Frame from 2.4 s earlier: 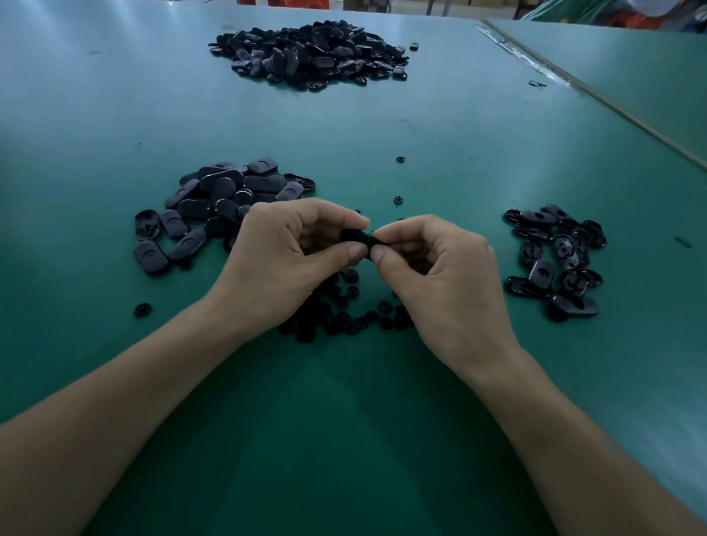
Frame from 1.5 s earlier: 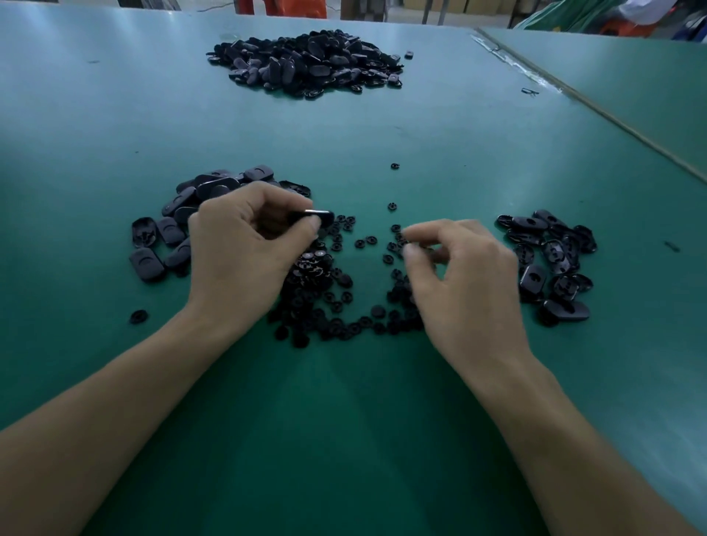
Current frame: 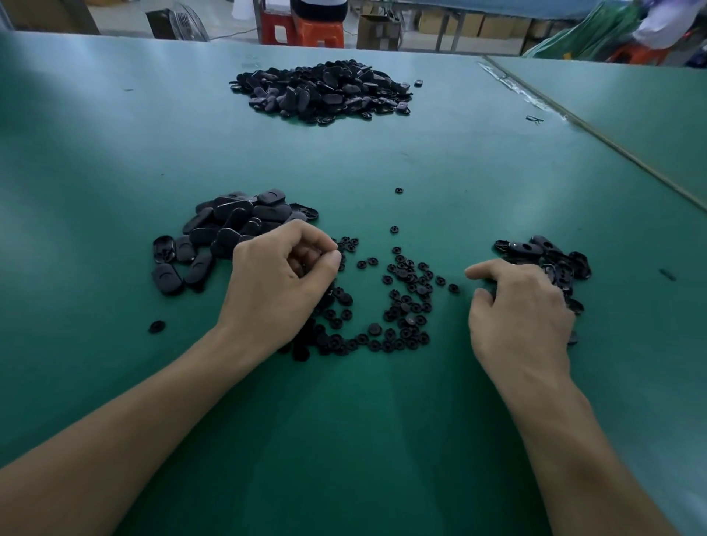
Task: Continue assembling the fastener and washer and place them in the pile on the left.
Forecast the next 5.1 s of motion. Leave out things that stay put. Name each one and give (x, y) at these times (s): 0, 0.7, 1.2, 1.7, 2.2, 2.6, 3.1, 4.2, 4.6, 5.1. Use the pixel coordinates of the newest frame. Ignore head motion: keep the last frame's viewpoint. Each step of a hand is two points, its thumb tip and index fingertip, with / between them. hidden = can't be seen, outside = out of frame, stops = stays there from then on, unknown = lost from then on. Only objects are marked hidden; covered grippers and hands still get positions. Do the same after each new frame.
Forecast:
black oval plastic fastener: hidden (438, 269) (362, 269) (360, 262) (344, 246) (341, 246) stops
left hand: (334, 253)/(336, 255) (373, 274)/(363, 251) (368, 276)/(381, 254) (357, 259)/(365, 242) (338, 246)/(339, 230) (338, 246)/(335, 232) stops
right hand: (488, 290)/(471, 267) (429, 257)/(435, 236) (361, 276)/(369, 252) (381, 264)/(371, 255) (349, 292)/(350, 271) (349, 298)/(349, 297) (360, 285)/(349, 279) (362, 288)/(352, 289) (342, 301)/(354, 288) (359, 290)/(361, 295)

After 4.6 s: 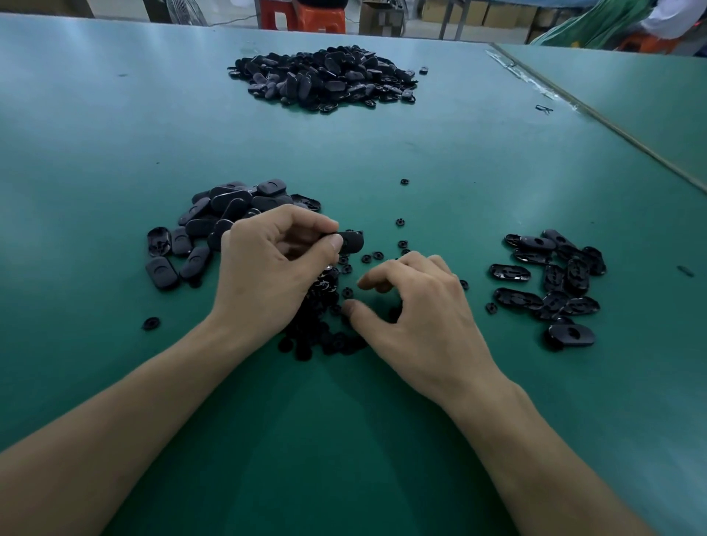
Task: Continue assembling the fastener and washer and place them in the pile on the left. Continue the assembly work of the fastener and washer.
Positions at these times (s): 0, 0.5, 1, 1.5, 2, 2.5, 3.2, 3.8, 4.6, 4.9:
black oval plastic fastener: (342, 241) (342, 241) (361, 259) (359, 261) (358, 259) (358, 261) (362, 259) (364, 262) (317, 229) (296, 216)
small black round washer: hidden (367, 291) (383, 269) (371, 264) hidden hidden hidden hidden hidden hidden
left hand: (339, 237)/(337, 227) (338, 237)/(338, 227) (353, 254)/(357, 243) (358, 263)/(364, 247) (358, 261)/(367, 246) (361, 265)/(365, 248) (365, 263)/(365, 242) (364, 273)/(366, 244) (315, 219)/(316, 209) (284, 206)/(279, 205)
right hand: (346, 297)/(359, 283) (364, 286)/(366, 291) (379, 274)/(371, 254) (378, 263)/(368, 254) (375, 268)/(368, 264) (378, 266)/(365, 256) (375, 270)/(368, 252) (370, 272)/(371, 264) (446, 256)/(446, 236) (475, 273)/(474, 257)

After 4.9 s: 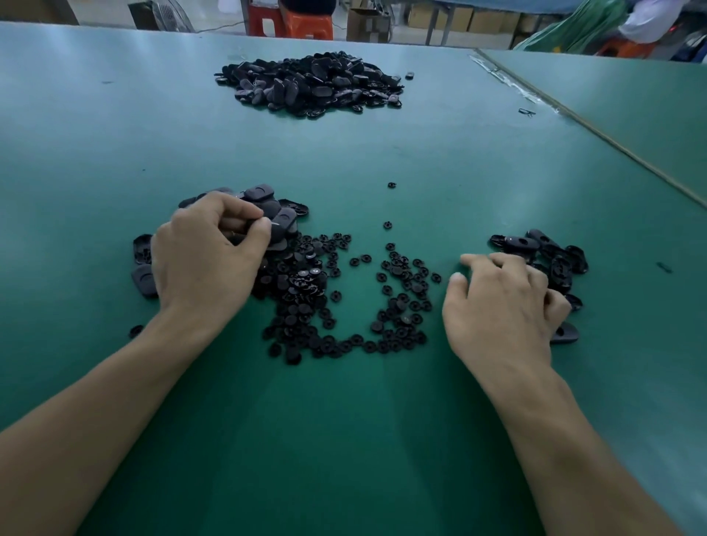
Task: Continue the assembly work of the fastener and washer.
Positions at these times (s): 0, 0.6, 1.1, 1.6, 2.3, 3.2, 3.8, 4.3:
black oval plastic fastener: hidden (474, 272) (419, 253) (365, 265) (358, 259) (334, 230) (335, 241) (342, 249)
small black round washer: hidden hidden hidden hidden hidden hidden (359, 312) (385, 266)
left hand: (270, 211)/(266, 210) (261, 216)/(248, 203) (363, 261)/(349, 258) (365, 275)/(365, 262) (346, 245)/(350, 228) (327, 233)/(334, 194) (326, 237)/(335, 221) (333, 246)/(341, 228)
right hand: (461, 273)/(461, 258) (474, 270)/(455, 255) (426, 239)/(422, 211) (376, 257)/(379, 256) (371, 264)/(370, 259) (371, 313)/(376, 313) (357, 313)/(353, 304) (385, 264)/(383, 277)

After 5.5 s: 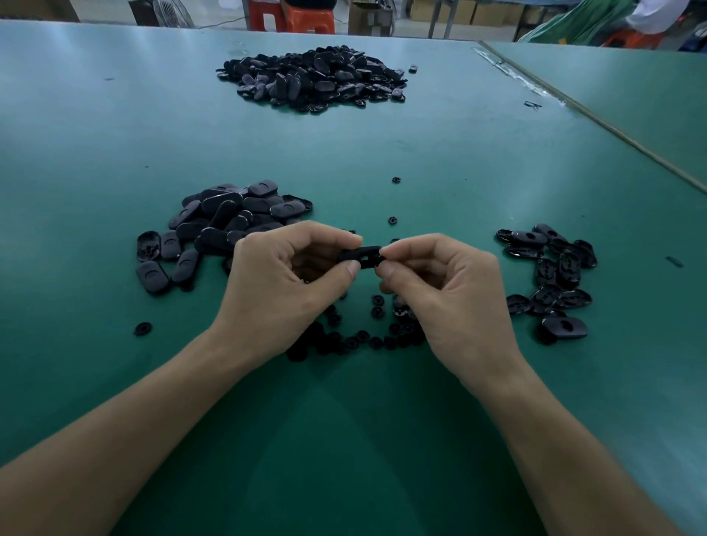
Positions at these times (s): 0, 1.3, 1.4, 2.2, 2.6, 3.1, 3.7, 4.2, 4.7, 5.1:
black oval plastic fastener: (361, 257) (357, 263) (355, 260) (364, 263) (366, 265) (356, 263) (255, 216) hidden hidden hidden
black oval plastic fastener: (516, 305) (516, 305) (516, 305) (516, 305) (516, 305) (516, 305) hidden hidden (410, 258) (396, 258)
left hand: (357, 261)/(362, 238) (365, 266)/(365, 253) (362, 263)/(362, 252) (368, 270)/(373, 245) (365, 273)/(370, 247) (355, 262)/(359, 245) (266, 203)/(266, 190) (259, 212)/(261, 187) (376, 257)/(363, 262) (381, 269)/(372, 264)
right hand: (377, 263)/(380, 256) (372, 275)/(371, 270) (371, 274)/(370, 270) (373, 274)/(370, 264) (373, 273)/(374, 269) (379, 273)/(368, 251) (482, 285)/(472, 274) (488, 289)/(457, 254) (413, 268)/(404, 243) (386, 274)/(372, 259)

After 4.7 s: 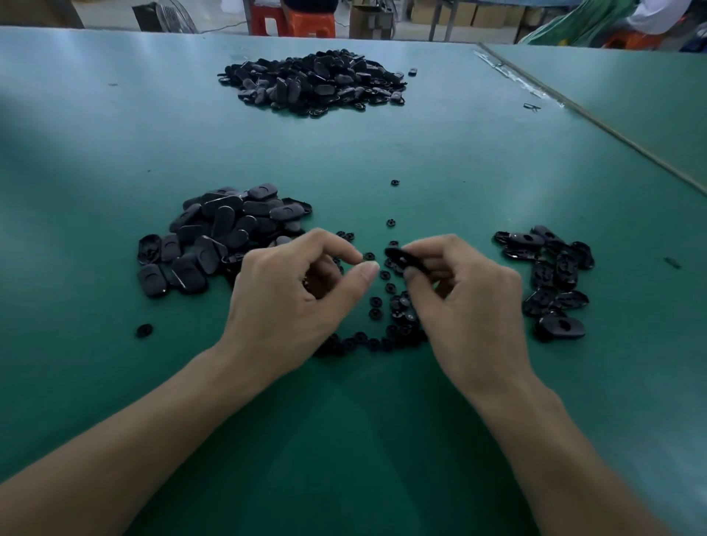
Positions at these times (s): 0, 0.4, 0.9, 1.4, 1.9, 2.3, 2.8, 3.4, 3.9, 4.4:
black oval plastic fastener: (405, 261) (391, 261) (370, 261) (364, 249) (322, 236) (347, 237) (345, 241) (349, 251) (351, 255) (354, 259)
small black round washer: hidden hidden hidden hidden hidden (369, 299) (364, 302) (376, 263) (377, 273) (380, 262)
left hand: (372, 259)/(360, 264) (377, 271)/(369, 266) (361, 259)/(355, 244) (359, 256)/(355, 224) (326, 226)/(340, 188) (345, 250)/(335, 219) (338, 243)/(343, 226) (341, 250)/(349, 232) (344, 254)/(350, 236) (347, 257)/(354, 238)
right hand: (410, 270)/(401, 245) (383, 276)/(370, 261) (374, 263)/(373, 253) (385, 254)/(386, 252) (370, 290)/(378, 283) (366, 294)/(367, 289) (357, 299)/(362, 301) (376, 270)/(372, 263) (370, 278)/(372, 269) (375, 268)/(381, 264)

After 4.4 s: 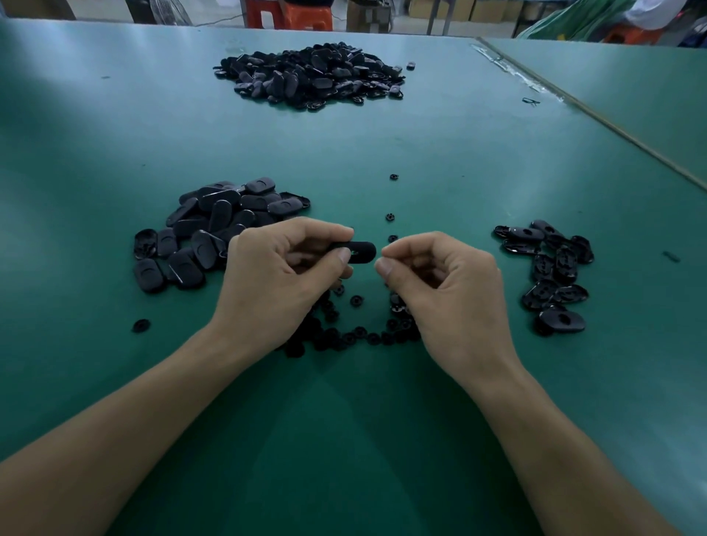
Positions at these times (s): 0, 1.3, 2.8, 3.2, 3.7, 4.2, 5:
black oval plastic fastener: (353, 252) (355, 266) (357, 265) (357, 267) (355, 265) (259, 235) hidden
left hand: (346, 251)/(354, 231) (361, 271)/(369, 252) (363, 274)/(366, 248) (360, 278)/(363, 255) (354, 266)/(358, 251) (290, 218)/(287, 217) (247, 219)/(266, 211)
right hand: (375, 261)/(381, 257) (369, 272)/(362, 266) (368, 271)/(366, 263) (370, 272)/(363, 262) (378, 267)/(361, 252) (469, 263)/(487, 230) (476, 262)/(462, 252)

